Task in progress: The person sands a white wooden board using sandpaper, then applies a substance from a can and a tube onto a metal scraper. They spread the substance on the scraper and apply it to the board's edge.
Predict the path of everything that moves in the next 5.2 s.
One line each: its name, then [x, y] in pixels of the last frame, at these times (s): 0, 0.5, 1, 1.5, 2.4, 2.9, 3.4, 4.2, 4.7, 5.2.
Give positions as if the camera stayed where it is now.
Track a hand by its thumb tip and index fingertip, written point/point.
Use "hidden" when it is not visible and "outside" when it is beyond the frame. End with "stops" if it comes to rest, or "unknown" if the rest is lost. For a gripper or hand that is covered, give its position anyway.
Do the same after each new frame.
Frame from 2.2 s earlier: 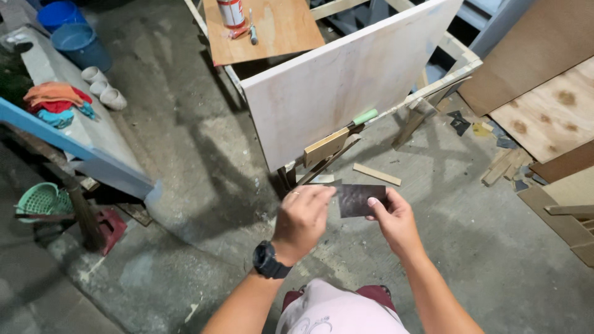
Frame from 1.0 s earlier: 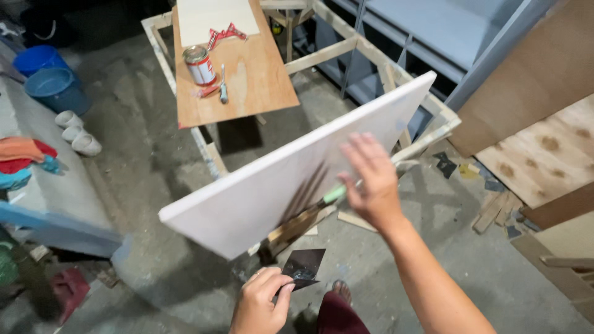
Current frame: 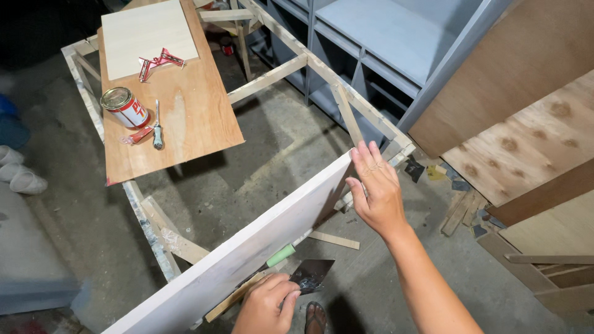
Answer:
white wooden board: [251, 250] [251, 250] [251, 250] [251, 250] [251, 250] [251, 250] [248, 246] [238, 248] [211, 186] [173, 145]
shiny metal scraper: [304, 281] [305, 282] [252, 319] outside outside outside outside [264, 245] [130, 257] outside
dark metal scraper: [314, 272] [314, 270] [255, 294] outside outside outside [215, 333] [275, 237] [156, 227] outside
green-handled chisel: [275, 259] [275, 259] [275, 259] [275, 259] [275, 259] [275, 259] [284, 254] [343, 231] [306, 233] [337, 170]
left hand: [295, 296]/[298, 298] [296, 294]/[298, 298] [245, 329]/[250, 320] outside outside outside outside [250, 257]/[244, 257] [108, 259]/[99, 266] outside
right hand: [350, 183]/[354, 157] [357, 194]/[367, 169] [301, 263]/[295, 262] [291, 255]/[304, 241] outside [242, 319]/[234, 309] [280, 263]/[280, 260] [331, 228]/[331, 234] [293, 234]/[295, 223] [306, 167]/[305, 168]

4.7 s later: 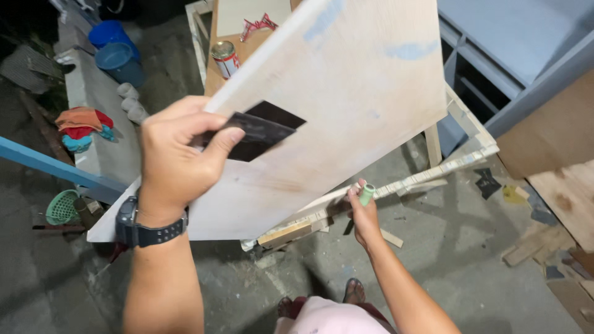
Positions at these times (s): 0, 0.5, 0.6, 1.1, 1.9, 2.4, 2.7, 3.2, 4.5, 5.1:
white wooden board: [302, 121] [280, 81] [288, 81] [317, 165] [321, 185] [312, 189] [309, 189] [311, 191] [338, 185] [338, 185]
shiny metal scraper: [255, 135] [141, 103] [165, 119] [292, 232] [305, 251] [298, 252] [300, 246] [292, 251] [281, 256] [265, 267]
dark metal scraper: [277, 118] [127, 60] [144, 87] [292, 217] [312, 237] [307, 239] [311, 234] [306, 243] [297, 253] [303, 247]
green-handled chisel: [365, 198] [423, 124] [460, 99] [337, 163] [315, 199] [306, 198] [316, 197] [403, 188] [335, 209] [329, 214]
left hand: [242, 131]/[236, 134] [124, 105]/[118, 122] [146, 129]/[137, 148] [285, 233]/[280, 238] [304, 242]/[298, 236] [297, 247]/[292, 241] [298, 241]/[294, 237] [290, 248]/[290, 245] [281, 256]/[282, 252] [262, 262]/[266, 251]
right hand: [353, 193]/[355, 186] [394, 114]/[392, 117] [416, 89]/[421, 105] [306, 152]/[305, 142] [299, 189]/[284, 181] [290, 194]/[283, 184] [297, 187]/[290, 175] [405, 187]/[403, 178] [341, 211]/[356, 204] [313, 244]/[312, 242]

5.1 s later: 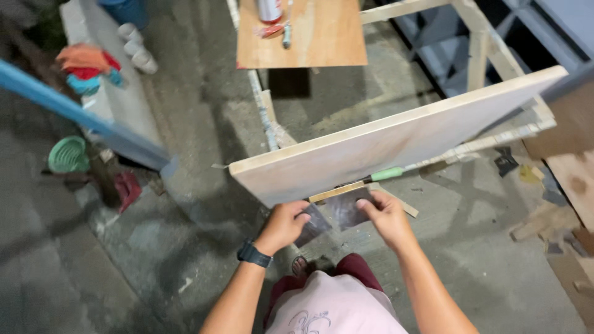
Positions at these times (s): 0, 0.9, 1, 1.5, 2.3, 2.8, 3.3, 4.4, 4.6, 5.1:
shiny metal scraper: [312, 225] [192, 260] [176, 250] [175, 132] [200, 4] outside outside outside outside outside
dark metal scraper: [351, 208] [210, 224] [195, 206] [232, 129] [199, 15] outside outside outside outside outside
round metal can lid: outside outside outside outside outside outside outside [319, 18] stops
screwdriver with gray-green handle: [287, 32] [287, 32] [287, 32] [287, 32] [287, 32] [287, 32] [287, 32] [287, 32] [287, 32] [295, 24]
left hand: [309, 221]/[312, 209] [180, 255]/[184, 254] [165, 241]/[166, 237] [168, 131]/[172, 126] [192, 9]/[185, 17] outside outside outside outside outside
right hand: [362, 206]/[360, 203] [221, 218]/[215, 208] [206, 200]/[202, 187] [237, 142]/[246, 137] outside [262, 7]/outside [258, 7]/outside [334, 16]/[328, 21] [327, 18]/[331, 35] [293, 44]/[302, 42]

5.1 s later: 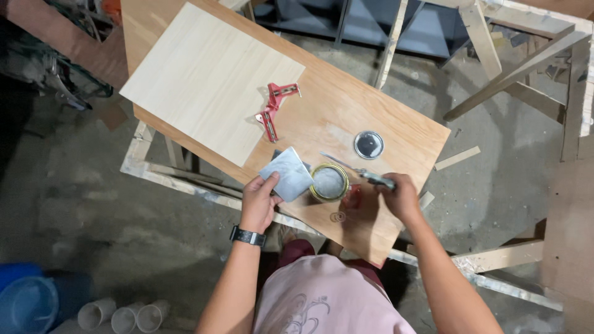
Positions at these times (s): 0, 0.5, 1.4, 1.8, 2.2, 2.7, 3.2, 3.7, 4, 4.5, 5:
shiny metal scraper: [287, 174] [284, 154] [307, 148] [310, 149] [310, 146] [296, 150] [284, 140] [306, 161] [316, 163] [318, 155] [322, 149]
dark metal scraper: [280, 157] [298, 144] [317, 137] [319, 139] [320, 135] [309, 137] [301, 143] [305, 136] [318, 135] [328, 131] [331, 123]
screwdriver with gray-green handle: [366, 175] [396, 183] [360, 167] [353, 174] [358, 181] [397, 185] [407, 195] [415, 189] [407, 184] [400, 190] [401, 179]
left hand: [280, 178]/[280, 178] [273, 158]/[282, 166] [292, 152]/[300, 154] [296, 151]/[301, 154] [297, 151]/[305, 158] [282, 149]/[291, 150] [283, 155]/[280, 151] [291, 153]/[293, 156] [299, 154]/[303, 158] [314, 154]/[317, 155] [317, 143]/[321, 152]
right hand: [384, 192]/[385, 180] [424, 195]/[438, 179] [353, 177]/[363, 162] [347, 185]/[351, 172] [349, 186]/[361, 180] [405, 179]/[414, 180] [429, 195]/[434, 198] [445, 192]/[447, 192] [433, 186]/[435, 187] [413, 210]/[411, 187] [412, 199]/[407, 184]

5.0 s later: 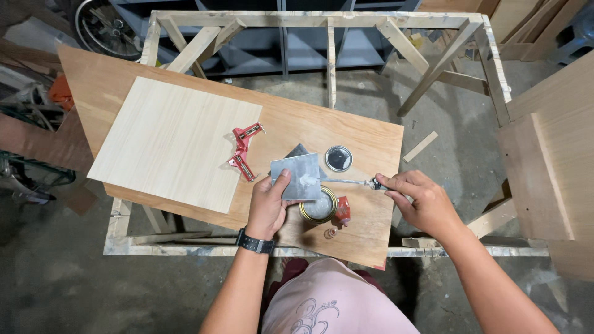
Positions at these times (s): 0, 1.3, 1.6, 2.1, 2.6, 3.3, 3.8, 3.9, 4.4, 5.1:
shiny metal scraper: [297, 177] [305, 179] [304, 178] [305, 176] [303, 178] [272, 189] [273, 196] [271, 195] [269, 186] [280, 171]
dark metal scraper: [298, 152] [309, 151] [308, 149] [308, 148] [306, 152] [267, 170] [279, 177] [277, 178] [277, 170] [287, 159]
round metal can lid: [338, 159] [338, 159] [338, 159] [338, 159] [338, 159] [338, 159] [338, 158] [340, 156] [318, 198] [311, 201]
screwdriver with gray-green handle: [373, 184] [382, 190] [383, 190] [383, 186] [379, 180] [336, 189] [345, 191] stops
left hand: [291, 173]/[296, 180] [297, 169]/[302, 177] [300, 167]/[304, 178] [299, 168]/[304, 173] [294, 172]/[299, 176] [259, 189]/[267, 194] [262, 201]/[269, 199] [259, 201]/[267, 199] [258, 187]/[266, 192] [269, 172]/[279, 174]
right hand: [389, 198]/[380, 186] [391, 201]/[386, 185] [391, 205]/[379, 184] [392, 201]/[383, 181] [389, 192]/[386, 176] [338, 197]/[335, 189] [353, 151]/[353, 156] [359, 151]/[354, 154] [331, 218]/[330, 222] [318, 223]/[323, 188]

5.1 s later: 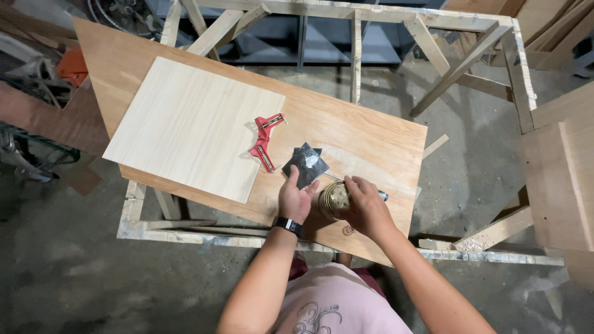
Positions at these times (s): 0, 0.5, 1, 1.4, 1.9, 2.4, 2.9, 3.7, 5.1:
shiny metal scraper: [305, 165] [318, 170] [320, 166] [300, 177] [340, 234] [423, 252] [450, 235] [473, 236] [477, 235]
dark metal scraper: [314, 153] [326, 156] [329, 154] [310, 163] [333, 212] [408, 231] [434, 212] [461, 209] [465, 207]
small red tube: hidden hidden hidden [366, 206] [400, 208] [490, 237] [509, 229] [536, 230] [555, 236]
left hand: [295, 165]/[303, 168] [312, 165]/[321, 172] [308, 167]/[318, 173] [288, 176]/[297, 181] [333, 236]/[338, 239] [426, 261]/[418, 254] [450, 243]/[440, 236] [474, 245]/[461, 233] [473, 242]/[463, 233]
right hand: [341, 220]/[348, 184] [337, 222]/[343, 190] [342, 212]/[342, 188] [363, 211]/[372, 208] [402, 214]/[398, 211] [493, 250]/[474, 230] [505, 233]/[499, 222] [527, 228]/[524, 229] [546, 235]/[547, 235]

